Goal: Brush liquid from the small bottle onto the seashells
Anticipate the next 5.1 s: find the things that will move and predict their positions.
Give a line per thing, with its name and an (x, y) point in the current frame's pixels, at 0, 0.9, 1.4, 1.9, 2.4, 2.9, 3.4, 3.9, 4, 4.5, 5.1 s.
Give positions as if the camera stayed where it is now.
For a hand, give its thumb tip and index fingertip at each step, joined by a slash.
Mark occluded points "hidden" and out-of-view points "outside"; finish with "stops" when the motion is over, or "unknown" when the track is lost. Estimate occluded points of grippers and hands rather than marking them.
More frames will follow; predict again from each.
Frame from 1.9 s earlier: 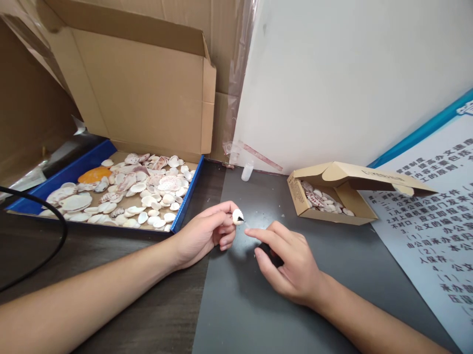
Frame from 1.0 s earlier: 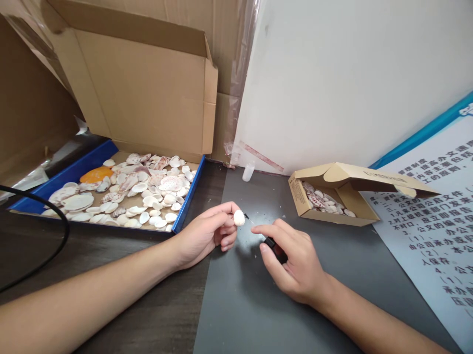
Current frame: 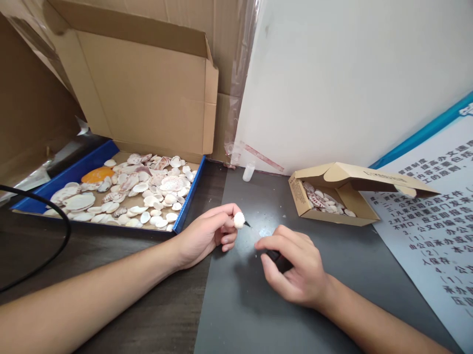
black bottle cap with brush: (270, 253) (270, 255) (270, 247) (268, 250) (268, 252) (267, 256) (262, 253) (263, 243) (262, 241) (259, 244) (259, 243)
right hand: (268, 256)/(258, 256) (263, 249)/(256, 250) (263, 248)/(255, 247) (261, 250)/(255, 252) (263, 248)/(259, 253) (263, 249)/(257, 251) (262, 251)/(249, 243) (265, 250)/(249, 236) (264, 251)/(246, 241) (262, 254)/(247, 259) (260, 253)/(247, 257)

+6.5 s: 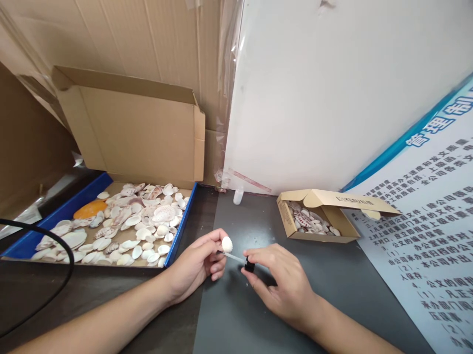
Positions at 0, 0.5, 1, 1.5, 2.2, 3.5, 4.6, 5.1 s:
black bottle cap with brush: (248, 264) (252, 263) (249, 269) (251, 270) (248, 279) (249, 276) stops
right hand: (249, 270)/(247, 266) (253, 269)/(249, 268) (251, 269)/(248, 272) (249, 273)/(250, 278) (245, 280)/(249, 283) (242, 284)/(248, 279) (243, 277)/(249, 278) (243, 279)/(247, 281)

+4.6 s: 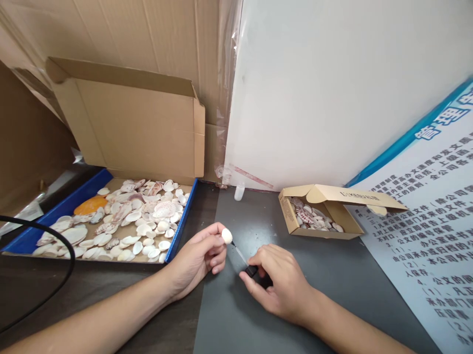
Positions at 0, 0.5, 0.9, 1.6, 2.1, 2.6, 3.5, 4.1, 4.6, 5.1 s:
small white seashell: (227, 236) (227, 236) (227, 237) (226, 239) (227, 243) stops
black bottle cap with brush: (251, 269) (249, 271) (252, 269) (253, 268) (254, 277) (253, 277) (252, 277) (254, 280) (251, 274) (250, 281)
left hand: (228, 240)/(223, 242) (229, 239)/(223, 243) (229, 239)/(224, 242) (229, 243)/(223, 244) (229, 245)/(225, 245) (230, 246)/(226, 247) (231, 240)/(231, 243) stops
right hand: (245, 273)/(250, 274) (245, 275)/(248, 276) (248, 275)/(250, 275) (249, 271)/(252, 274) (252, 280)/(251, 282) (249, 280)/(248, 283) (251, 286)/(249, 286) (252, 287)/(250, 287) (246, 285)/(245, 280) (245, 296)/(244, 287)

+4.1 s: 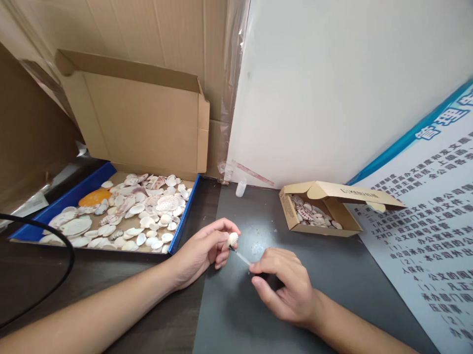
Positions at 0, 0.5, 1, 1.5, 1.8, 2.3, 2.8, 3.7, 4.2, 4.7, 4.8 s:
small white seashell: (233, 239) (232, 238) (230, 238) (226, 237) (219, 244) (149, 207) hidden hidden (155, 212) (152, 207) (150, 206)
black bottle cap with brush: (255, 270) (253, 265) (252, 270) (253, 272) (263, 255) (257, 252) (256, 253) stops
left hand: (234, 235)/(236, 236) (234, 231)/(236, 234) (234, 231)/(235, 236) (230, 241)/(235, 238) (221, 244)/(229, 244) (154, 209)/(156, 209) (162, 218)/(162, 220) (157, 217)/(165, 215) (162, 215)/(162, 210) (159, 205)/(155, 212) (158, 205)/(156, 208)
right hand: (254, 277)/(251, 276) (247, 275)/(247, 270) (247, 284)/(246, 276) (254, 277)/(251, 277) (263, 255)/(260, 258) (256, 254)/(254, 261) (254, 254)/(253, 261) (252, 255)/(252, 263) unknown

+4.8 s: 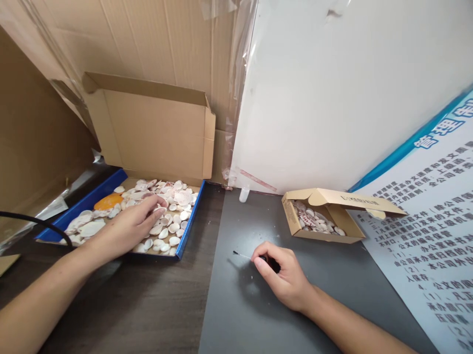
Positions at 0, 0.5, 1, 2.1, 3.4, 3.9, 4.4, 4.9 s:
small white seashell: (160, 210) (161, 216) (162, 222) hidden hidden hidden hidden hidden
black bottle cap with brush: (259, 261) (259, 261) (259, 261) (259, 262) (268, 238) (280, 225) (284, 224) (281, 229)
small clear bottle: (244, 194) (244, 194) (244, 194) (244, 194) (244, 194) (245, 196) (250, 220) (249, 240)
left hand: (167, 209)/(164, 213) (169, 224)/(167, 225) (160, 222)/(166, 223) (166, 218)/(161, 226) (241, 260)/(228, 278) (242, 201)/(242, 197) (251, 226)/(246, 226) (252, 243)/(245, 241)
right hand: (255, 259)/(256, 269) (255, 260)/(256, 270) (255, 260)/(256, 270) (255, 261)/(256, 270) (265, 244)/(263, 240) (283, 224)/(276, 222) (285, 224)/(279, 221) unknown

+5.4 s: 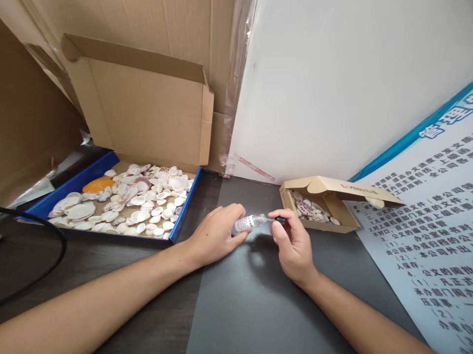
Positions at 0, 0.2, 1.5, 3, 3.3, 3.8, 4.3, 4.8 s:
right hand: (275, 222)/(267, 218) (275, 219)/(265, 216) (274, 217)/(266, 216) (272, 215)/(262, 212) (273, 214)/(261, 208) (271, 215)/(261, 211) (268, 218)/(259, 217) (273, 214)/(261, 208)

